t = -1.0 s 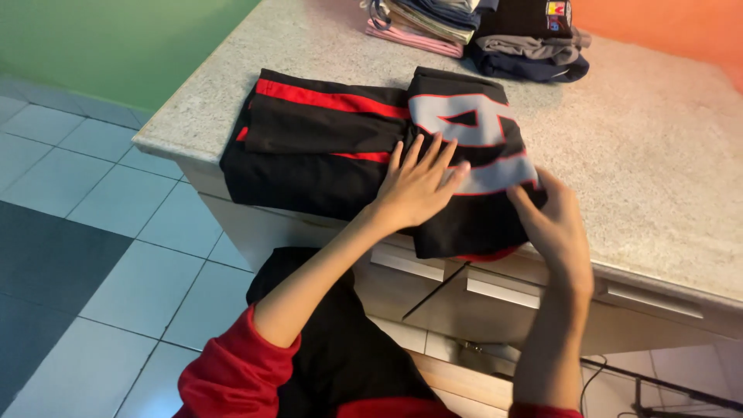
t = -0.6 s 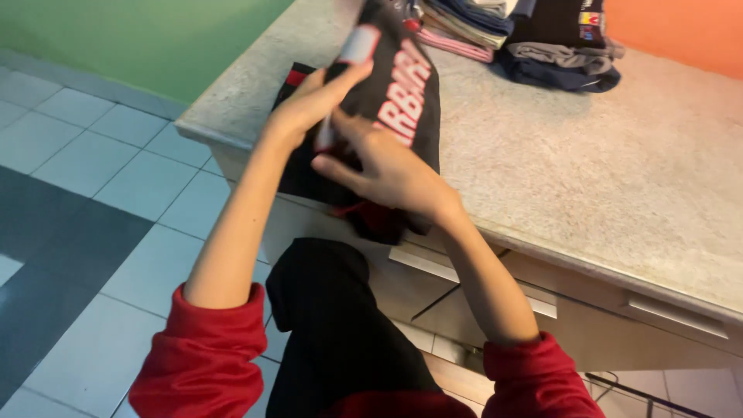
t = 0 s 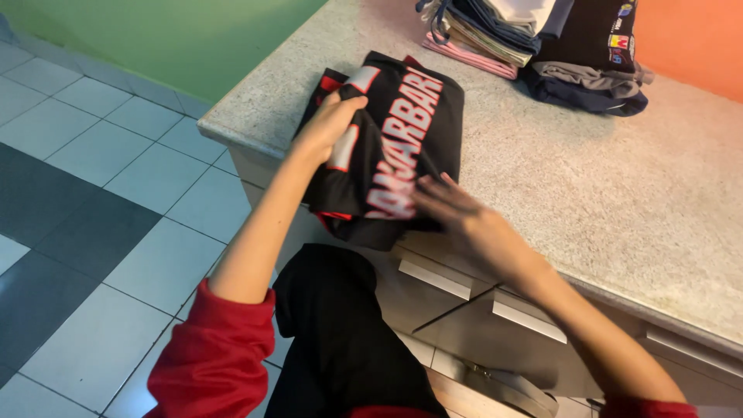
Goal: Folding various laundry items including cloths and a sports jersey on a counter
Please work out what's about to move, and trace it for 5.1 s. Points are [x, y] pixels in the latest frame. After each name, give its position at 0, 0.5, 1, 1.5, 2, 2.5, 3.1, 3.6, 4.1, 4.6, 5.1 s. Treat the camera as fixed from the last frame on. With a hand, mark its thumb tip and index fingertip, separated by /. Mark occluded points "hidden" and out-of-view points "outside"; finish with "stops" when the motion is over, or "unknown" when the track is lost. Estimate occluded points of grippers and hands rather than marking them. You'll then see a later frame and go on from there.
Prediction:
black and red sports jersey: [381, 145] [413, 138] [418, 124] [424, 123] [423, 139] [420, 144] [409, 134] [406, 137] [406, 138] [413, 139] [367, 127]
left hand: [368, 97]/[366, 94] [395, 109]/[367, 67] [399, 184]/[425, 162] [414, 190]/[444, 168] [427, 57]/[403, 36] [400, 43]/[390, 41] [326, 82]/[312, 107] [307, 117]/[309, 132] [314, 110]/[292, 92] [344, 112]/[298, 99] [376, 163]/[325, 167]
right hand: [454, 220]/[414, 190] [482, 211]/[472, 172] [471, 181]/[480, 169] [484, 163]/[489, 164] [478, 211]/[494, 203] [479, 212]/[494, 202] [523, 148]/[515, 138] [496, 155]/[490, 138] [494, 170]/[494, 123] [486, 205]/[504, 151] [448, 126]/[427, 83]

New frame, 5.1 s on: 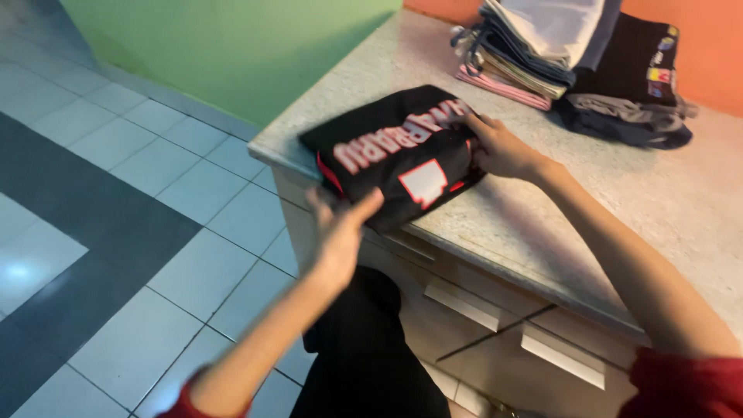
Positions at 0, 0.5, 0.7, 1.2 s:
black and red sports jersey: [395, 154] [370, 167] [369, 166] [389, 183]
left hand: [400, 190]/[354, 191] [403, 231]/[394, 222] [406, 228]/[395, 215] [433, 323]/[418, 269]
right hand: [474, 156]/[454, 115] [437, 136]/[451, 106] [460, 185]/[453, 181] [438, 237]/[420, 242]

